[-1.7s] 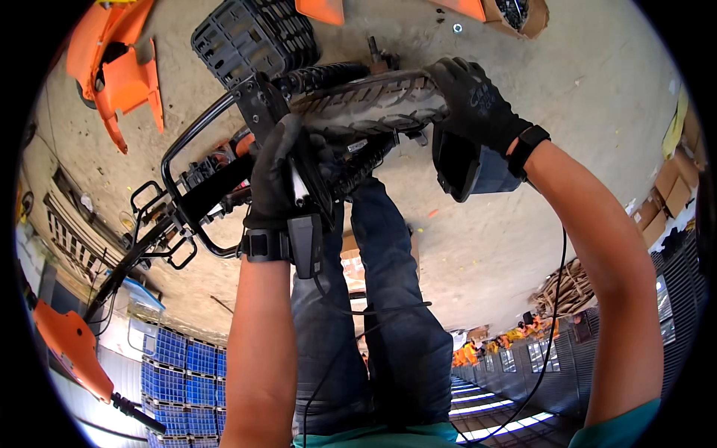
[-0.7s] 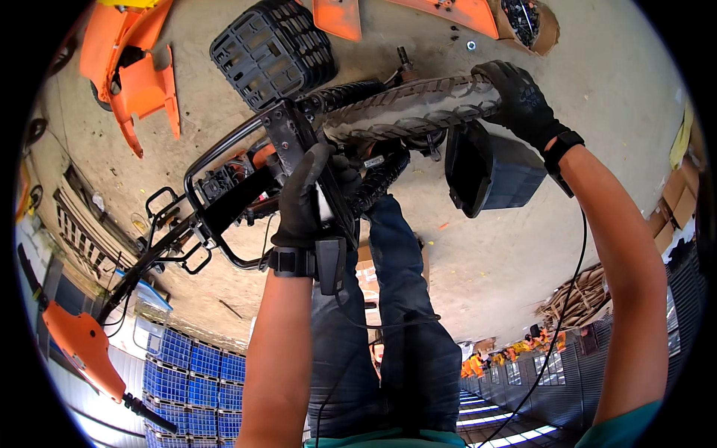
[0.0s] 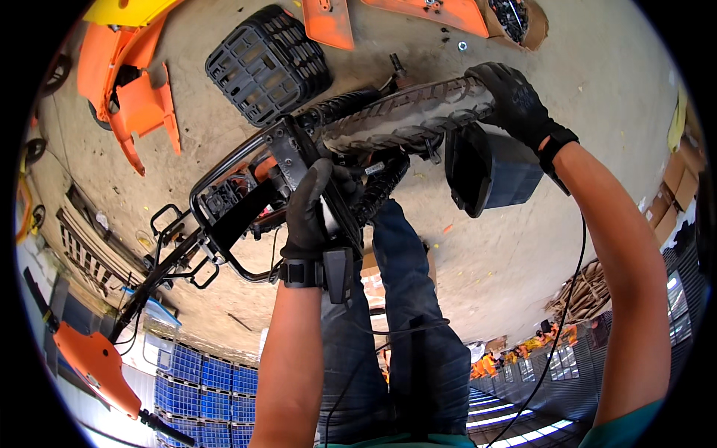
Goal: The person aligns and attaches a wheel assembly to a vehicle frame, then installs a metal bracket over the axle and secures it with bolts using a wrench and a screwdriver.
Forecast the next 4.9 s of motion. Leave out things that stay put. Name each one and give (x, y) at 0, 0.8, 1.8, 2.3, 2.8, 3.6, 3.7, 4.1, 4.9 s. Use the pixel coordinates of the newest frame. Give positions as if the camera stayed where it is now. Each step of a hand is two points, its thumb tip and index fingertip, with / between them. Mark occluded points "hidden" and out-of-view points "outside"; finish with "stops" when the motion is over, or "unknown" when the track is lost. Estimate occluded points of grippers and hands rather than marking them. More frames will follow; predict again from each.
black scooter frame with shock absorbers: (269, 196) (273, 196) (287, 199) (282, 202) (286, 209) (280, 213) (279, 213) (270, 206) (264, 204)
hub-motor wheel with tire: (408, 118) (406, 118) (396, 124) (409, 116) (416, 124) (420, 112) (420, 110) (428, 92) (422, 101)
left hand: (305, 166)/(337, 163) (302, 165)/(331, 153) (297, 166)/(315, 160) (304, 181)/(325, 170) (311, 204)/(343, 185) (279, 243)/(311, 207) (280, 243)/(311, 208) (283, 243)/(305, 205) (268, 281)/(289, 231)
right hand: (477, 115)/(471, 70) (476, 105)/(470, 67) (475, 104)/(467, 64) (478, 114)/(473, 71) (482, 116)/(480, 80) (496, 105)/(493, 65) (498, 104)/(491, 64) (510, 86)/(501, 47) (498, 86)/(489, 49)

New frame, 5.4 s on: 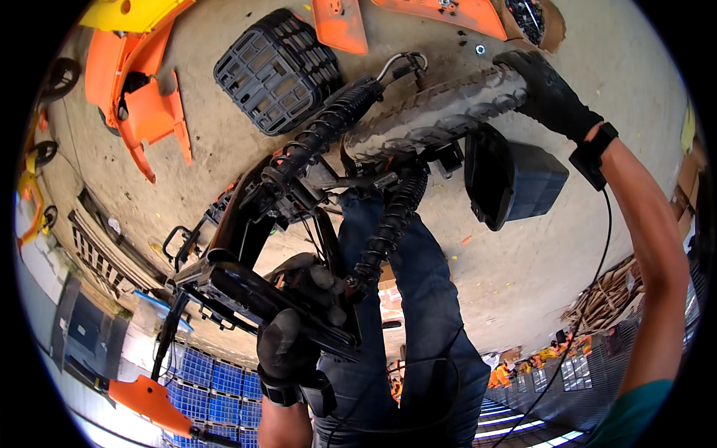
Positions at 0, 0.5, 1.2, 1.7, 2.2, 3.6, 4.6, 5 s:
black scooter frame with shock absorbers: (278, 226) (297, 231) (277, 219) (286, 215) (290, 222) (314, 214) stops
hub-motor wheel with tire: (437, 118) (436, 99) (443, 77) (446, 77) (442, 82) (425, 94) stops
round black drum brake plate: (451, 142) (451, 142) (451, 142) (451, 142) (451, 142) (439, 135) (439, 139) (448, 142)
left hand: (279, 317)/(307, 257) (270, 314)/(295, 255) (269, 319)/(293, 259) (269, 319)/(295, 255) (282, 330)/(299, 267) (282, 337)/(286, 272) stops
right hand: (516, 97)/(500, 58) (512, 84)/(498, 44) (515, 60)/(509, 21) (513, 62)/(509, 21) (507, 51)/(508, 9) (447, 132)/(460, 113) (441, 140)/(430, 138) (501, 120)/(511, 105)

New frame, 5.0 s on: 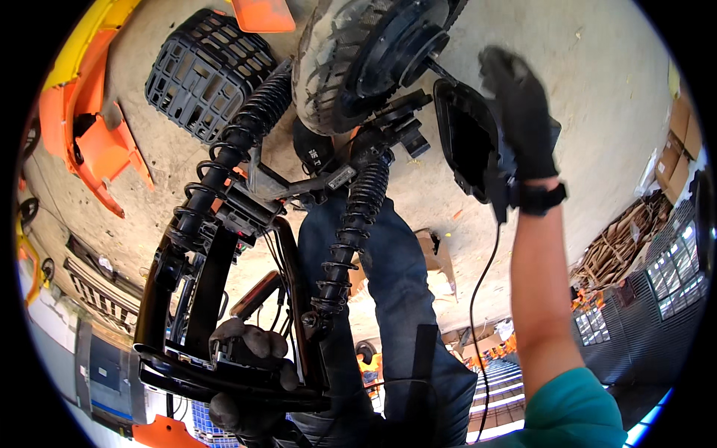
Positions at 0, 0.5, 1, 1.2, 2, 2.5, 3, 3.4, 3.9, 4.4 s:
black scooter frame with shock absorbers: (235, 241) (242, 246) (257, 244) (257, 250) (261, 234) (248, 235) (217, 226) (218, 204) (219, 201) (229, 204)
hub-motor wheel with tire: (379, 54) (378, 47) (408, 68) (412, 79) (407, 72) (398, 69) (339, 51) (293, 41) (276, 30) (267, 29)
left hand: (219, 397)/(230, 317) (226, 396)/(245, 321) (248, 393)/(265, 315) (251, 380)/(278, 306) (255, 311)/(282, 253) (226, 357)/(254, 281) (153, 358)/(175, 299) (157, 286)/(185, 234) (139, 273)/(169, 219) (150, 271)/(162, 227)
right hand: (476, 71)/(486, 52) outside (496, 34)/outside (509, 60)/(490, 12) (497, 41)/(482, 1) (494, 46)/outside (446, 10)/outside outside outside outside

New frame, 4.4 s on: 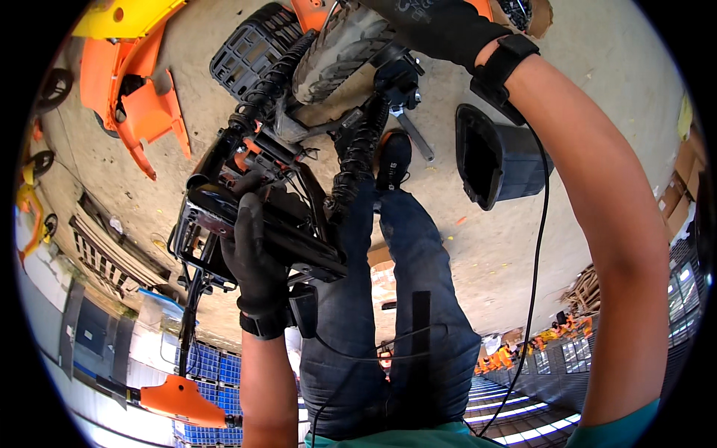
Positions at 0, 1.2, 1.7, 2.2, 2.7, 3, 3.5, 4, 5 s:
black scooter frame with shock absorbers: (269, 179) (248, 181) (244, 184) (246, 177) (246, 177) (246, 177) (246, 177) (246, 177) (261, 166)
hub-motor wheel with tire: (345, 47) (346, 37) (342, 36) (340, 37) (373, 22) (370, 13) (363, 11) (336, 6) (338, 8)
round black drum brake plate: (397, 76) (397, 76) (397, 76) (397, 76) (397, 76) (398, 81) (395, 85) (392, 84) (384, 62)
left hand: (245, 206)/(253, 178) (199, 188)/(230, 171) (206, 200)/(217, 180) (270, 76)/outside (347, 14)/outside (333, 9)/outside (319, 11)/outside outside outside
right hand: (391, 10)/outside outside outside outside outside (411, 88)/(406, 91) (389, 99)/(379, 98) (375, 104)/(379, 97) (368, 85)/(370, 76)

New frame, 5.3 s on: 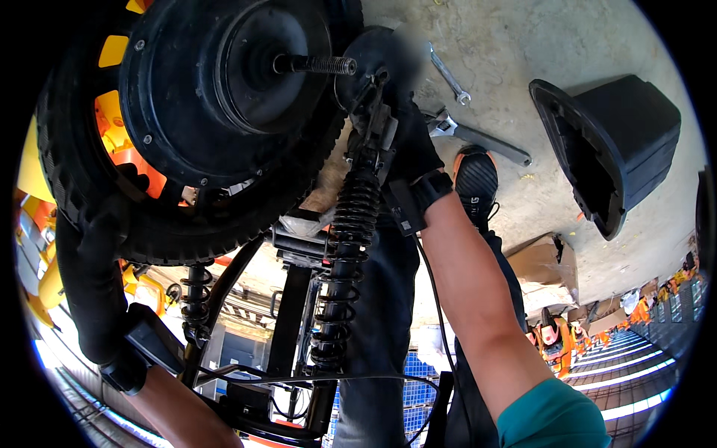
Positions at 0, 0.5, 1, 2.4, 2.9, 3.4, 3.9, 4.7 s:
black scooter frame with shock absorbers: (299, 269) (298, 270) (285, 289) (271, 320) (281, 321) (273, 324) (265, 319) (258, 312)
hub-motor wheel with tire: (205, 99) (203, 99) (201, 102) (189, 143) (183, 169) (191, 156) (122, 235) (159, 179)
round black drum brake plate: (376, 69) (372, 69) (374, 68) (379, 83) (382, 83) (380, 87) (391, 89) (397, 92)
left hand: (110, 209)/(101, 186) (110, 210)/(104, 181) (122, 206)/(110, 167) (141, 205)/(123, 148) (147, 209)/(106, 145) (149, 205)/(122, 145) (139, 273)/(98, 154) (165, 223)/(120, 133)
right hand: (403, 89)/(372, 96) (396, 89)/(373, 96) (392, 83)/(386, 57) (375, 155)/(380, 119) (382, 173)/(389, 135) (381, 172)/(387, 142) (398, 174)/(400, 141) (405, 184)/(407, 147)

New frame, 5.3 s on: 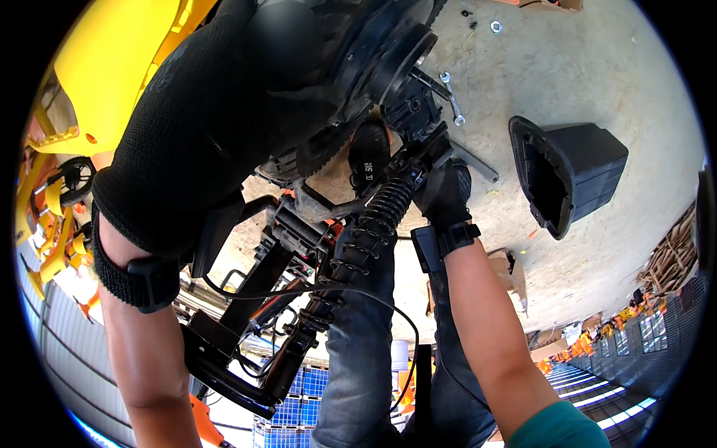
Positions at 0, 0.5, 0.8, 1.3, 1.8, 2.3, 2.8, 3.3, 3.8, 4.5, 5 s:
hub-motor wheel with tire: (336, 65) (344, 56) (345, 55) (346, 58) (347, 54) (349, 57) (345, 59) stops
round black drum brake plate: (412, 106) (413, 109) (414, 110) (412, 111) (414, 110) (424, 116) (430, 112) stops
left hand: (325, 104)/(285, 14) (298, 104)/(260, 15) (293, 105)/(256, 18) (287, 106)/(250, 23) (287, 109)/(252, 28) (291, 103)/(260, 32) (293, 108)/(257, 46) (313, 96)/(264, 38) (286, 99)/(249, 28) (279, 102)/(247, 29) (278, 106)/(243, 31)
right hand: (404, 170)/(413, 144) (450, 108)/(446, 114) (434, 116)/(429, 125) (422, 110)/(411, 111) (418, 107)/(406, 112) (430, 118)/(419, 111) (447, 111)/(426, 103) (446, 112)/(424, 106) (446, 112)/(423, 103) (454, 103)/(426, 96) (467, 81)/(433, 84)

